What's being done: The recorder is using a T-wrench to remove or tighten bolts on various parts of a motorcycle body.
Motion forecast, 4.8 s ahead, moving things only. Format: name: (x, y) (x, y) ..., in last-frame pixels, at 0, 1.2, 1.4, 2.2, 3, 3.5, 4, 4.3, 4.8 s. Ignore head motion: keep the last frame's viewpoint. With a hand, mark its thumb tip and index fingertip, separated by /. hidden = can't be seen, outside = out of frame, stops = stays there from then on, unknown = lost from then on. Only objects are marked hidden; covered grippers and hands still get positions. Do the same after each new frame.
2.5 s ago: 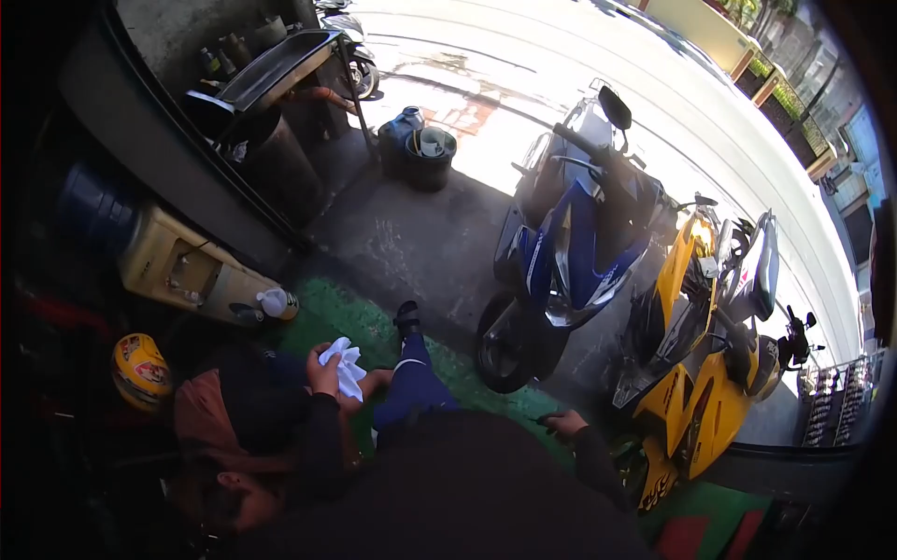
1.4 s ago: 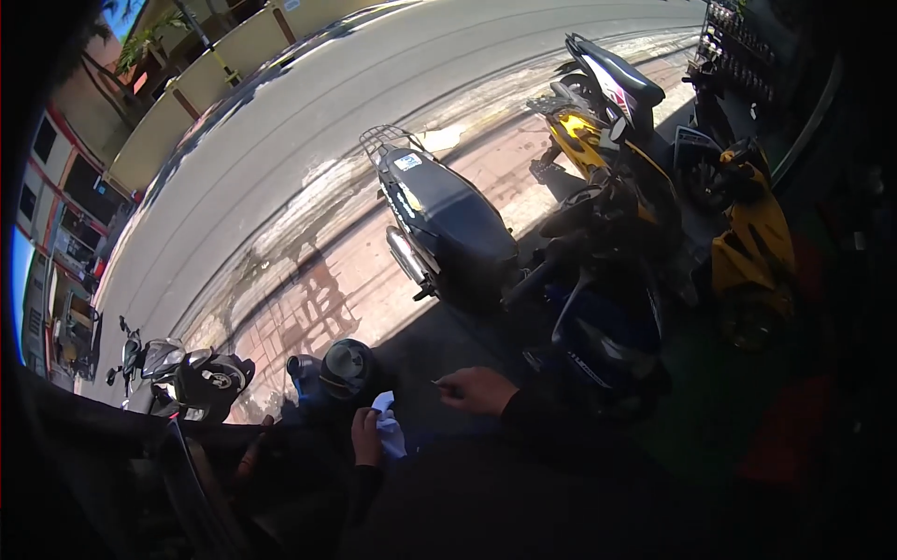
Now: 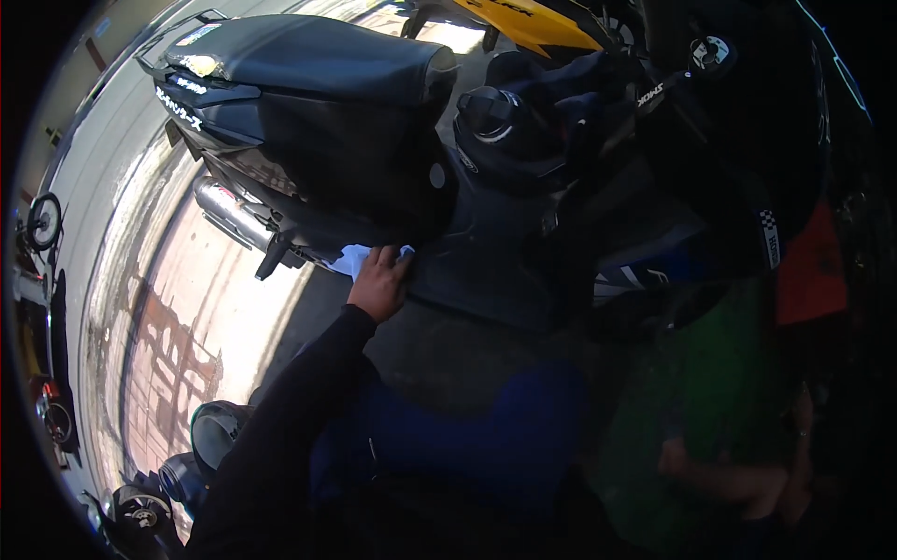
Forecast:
white cloth rag: (356, 259) (381, 260) (362, 254) stops
dark-handled screwdriver: hidden (624, 443) (658, 444) (516, 207) (496, 187) (496, 193) (497, 197) (496, 198) (479, 171)
left hand: (402, 275)/(411, 250) (412, 310)/(421, 280) (438, 315)/(451, 286) (455, 295)/(455, 265) (454, 262)/(451, 241) (480, 225)/(481, 219) (479, 225)/(484, 218) (480, 226)/(485, 219) (472, 222)/(475, 217)
right hand: (581, 439)/(589, 439) (620, 432)/(631, 426) (671, 429)/(679, 416) (509, 209)/(508, 209) (503, 147)/(489, 172) (513, 151)/(494, 177) (513, 153)/(495, 178) (516, 151)/(496, 179) (497, 146)/(483, 171)

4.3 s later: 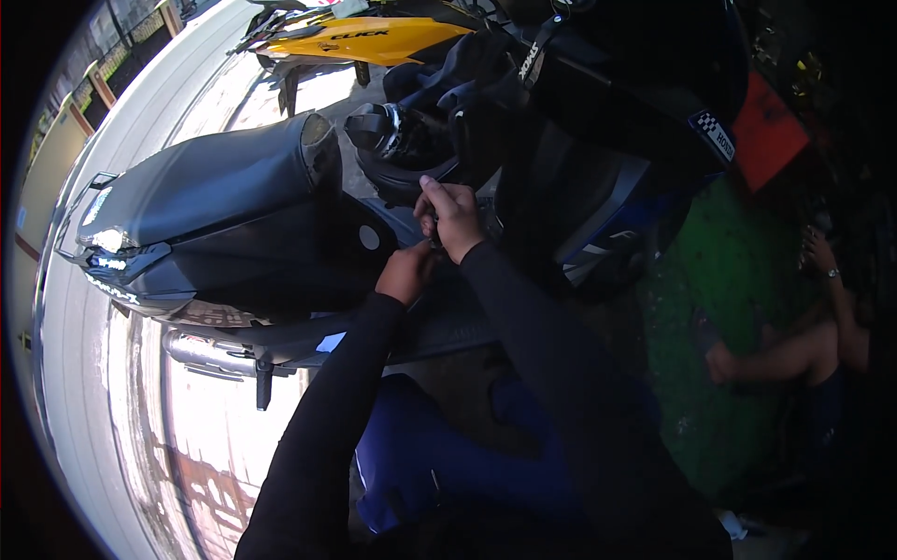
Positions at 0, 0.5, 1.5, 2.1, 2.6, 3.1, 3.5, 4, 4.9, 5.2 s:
dark-handled screwdriver: (433, 232) (404, 214) hidden hidden hidden hidden hidden (428, 212) (453, 218) (452, 217)
left hand: (432, 263)/(434, 254) (423, 263)/(424, 257) (408, 263)/(408, 256) (416, 221)/(416, 209) (425, 212)/(424, 202) (425, 210)/(417, 206) (428, 212)/(420, 212) (437, 226)/(431, 231) (441, 268)/(441, 259) (439, 264)/(437, 267)
right hand: (427, 180)/(423, 217) (408, 185)/(407, 215) (399, 212)/(421, 222) (403, 206)/(415, 217) (406, 208)/(419, 218) (406, 204)/(424, 214) (410, 203)/(433, 212) (419, 225)/(451, 236) (436, 210)/(467, 214) (432, 207)/(468, 214)

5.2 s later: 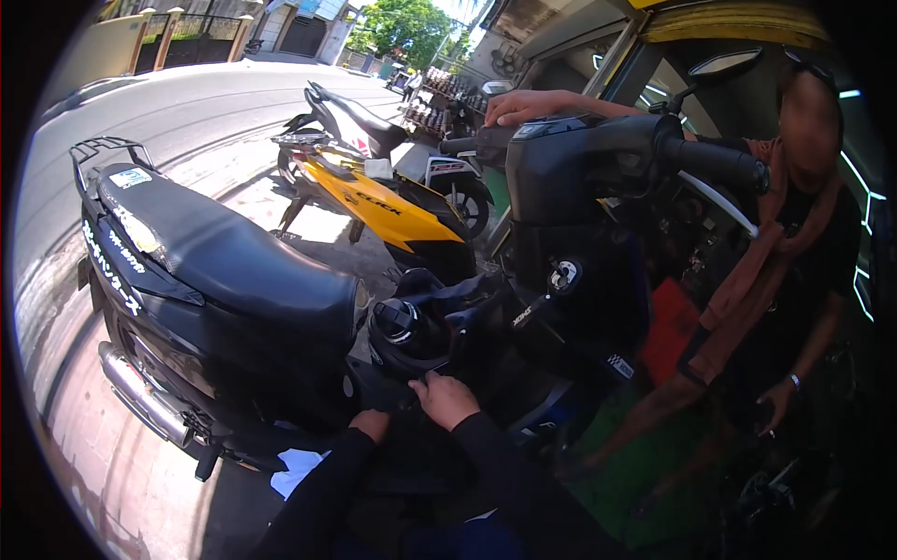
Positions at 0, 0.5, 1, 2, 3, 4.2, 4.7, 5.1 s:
dark-handled screwdriver: (412, 392) (408, 394) (404, 386) (404, 374) (410, 371) stops
left hand: (383, 424)/(380, 426) (394, 424)/(387, 422) (415, 403)/(416, 400) (417, 387)/(420, 381) (408, 374)/(407, 383) (417, 375)/(417, 382) (428, 381)/(423, 384) (429, 378)/(427, 379)
right hand: (413, 381)/(434, 394) (410, 380)/(432, 395) (409, 378)/(430, 392) (408, 370)/(429, 383) (413, 371)/(429, 383) (418, 356)/(414, 364) (426, 350)/(415, 361) (420, 353)/(406, 363)

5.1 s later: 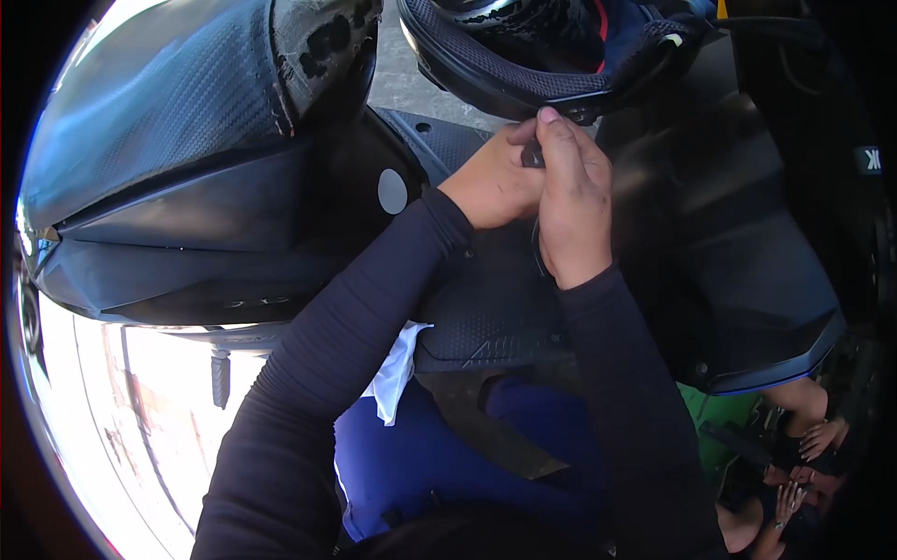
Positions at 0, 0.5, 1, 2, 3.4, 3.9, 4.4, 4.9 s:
white cloth rag: (395, 370) (395, 370) (395, 370) (395, 370) (349, 386) (401, 385) (394, 378) (375, 362)
dark-handled screwdriver: (534, 154) (527, 159) (531, 160) (557, 222) (724, 514) hidden hidden hidden
left hand: (567, 175)/(561, 172) (567, 174)/(558, 166) (559, 165)/(545, 160) (503, 249)/(493, 221) (445, 356)/(452, 317) (413, 344)/(429, 328) (389, 333)/(413, 321) (368, 321)/(397, 307)
right hand: (553, 120)/(516, 143) (544, 123)/(510, 153) (539, 119)/(497, 139) (607, 164)/(552, 182) (698, 539)/(726, 511) (663, 481)/(668, 473) (577, 496)/(591, 485) (584, 441)/(599, 432)

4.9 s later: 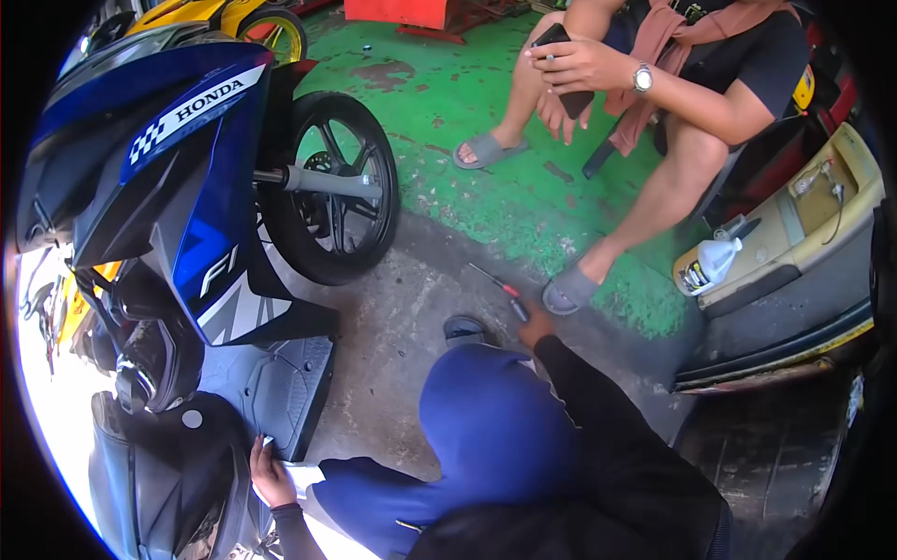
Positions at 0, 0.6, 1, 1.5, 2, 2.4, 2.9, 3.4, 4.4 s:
white cloth rag: (299, 479) (302, 484) (305, 484) (302, 418) (333, 198) outside outside (615, 31) (627, 2)
dark-handled screwdriver: hidden (499, 271) (503, 270) (499, 260) (525, 268) (525, 268) hidden hidden hidden
left hand: (272, 467)/(271, 447) (271, 474)/(270, 454) (271, 473)/(270, 455) (270, 463)/(274, 453) (225, 444)/(205, 432) outside/(424, 20) outside outside outside
right hand: (522, 325)/(522, 306) (507, 282)/(505, 267) (505, 275)/(507, 260) (493, 284)/(500, 266) (633, 323)/(637, 309) (563, 88)/(547, 124) outside (624, 43)/(627, 52) (626, 8)/(629, 20)

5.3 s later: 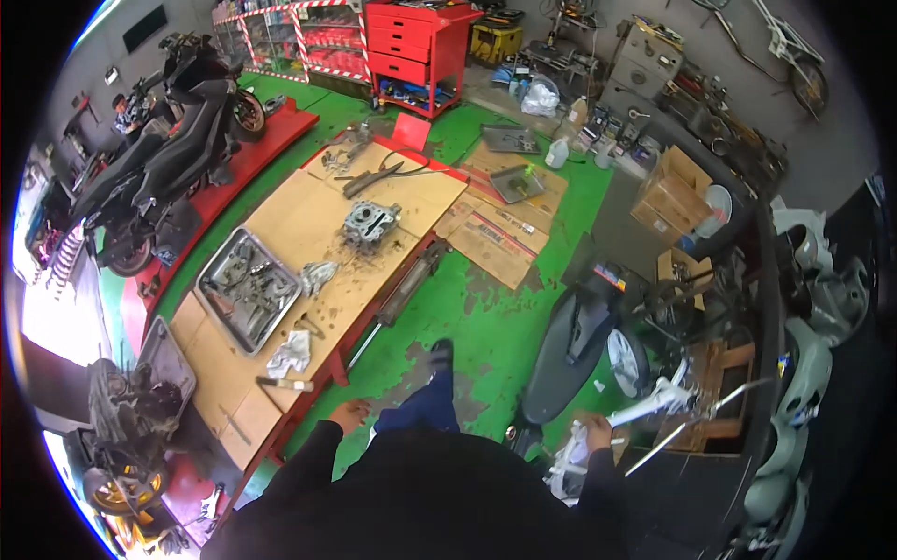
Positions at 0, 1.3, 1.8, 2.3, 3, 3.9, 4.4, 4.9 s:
white cloth rag: (569, 462) (572, 141) (424, 62) (377, 61) hidden (319, 84) (325, 81) hidden
left hand: (366, 412)/(371, 409) (471, 122)/(472, 123) (423, 59)/(419, 57) (369, 57)/(371, 59) (359, 97)/(359, 102) (322, 81)/(322, 84) (326, 78)/(327, 82) (332, 89)/(333, 93)
right hand: (589, 422)/(587, 417) (569, 135)/(571, 130) (465, 42)/(460, 45) (464, 19)/(461, 21) outside (403, 2)/(406, 4) (422, 6)/(424, 9) (420, 9)/(423, 11)

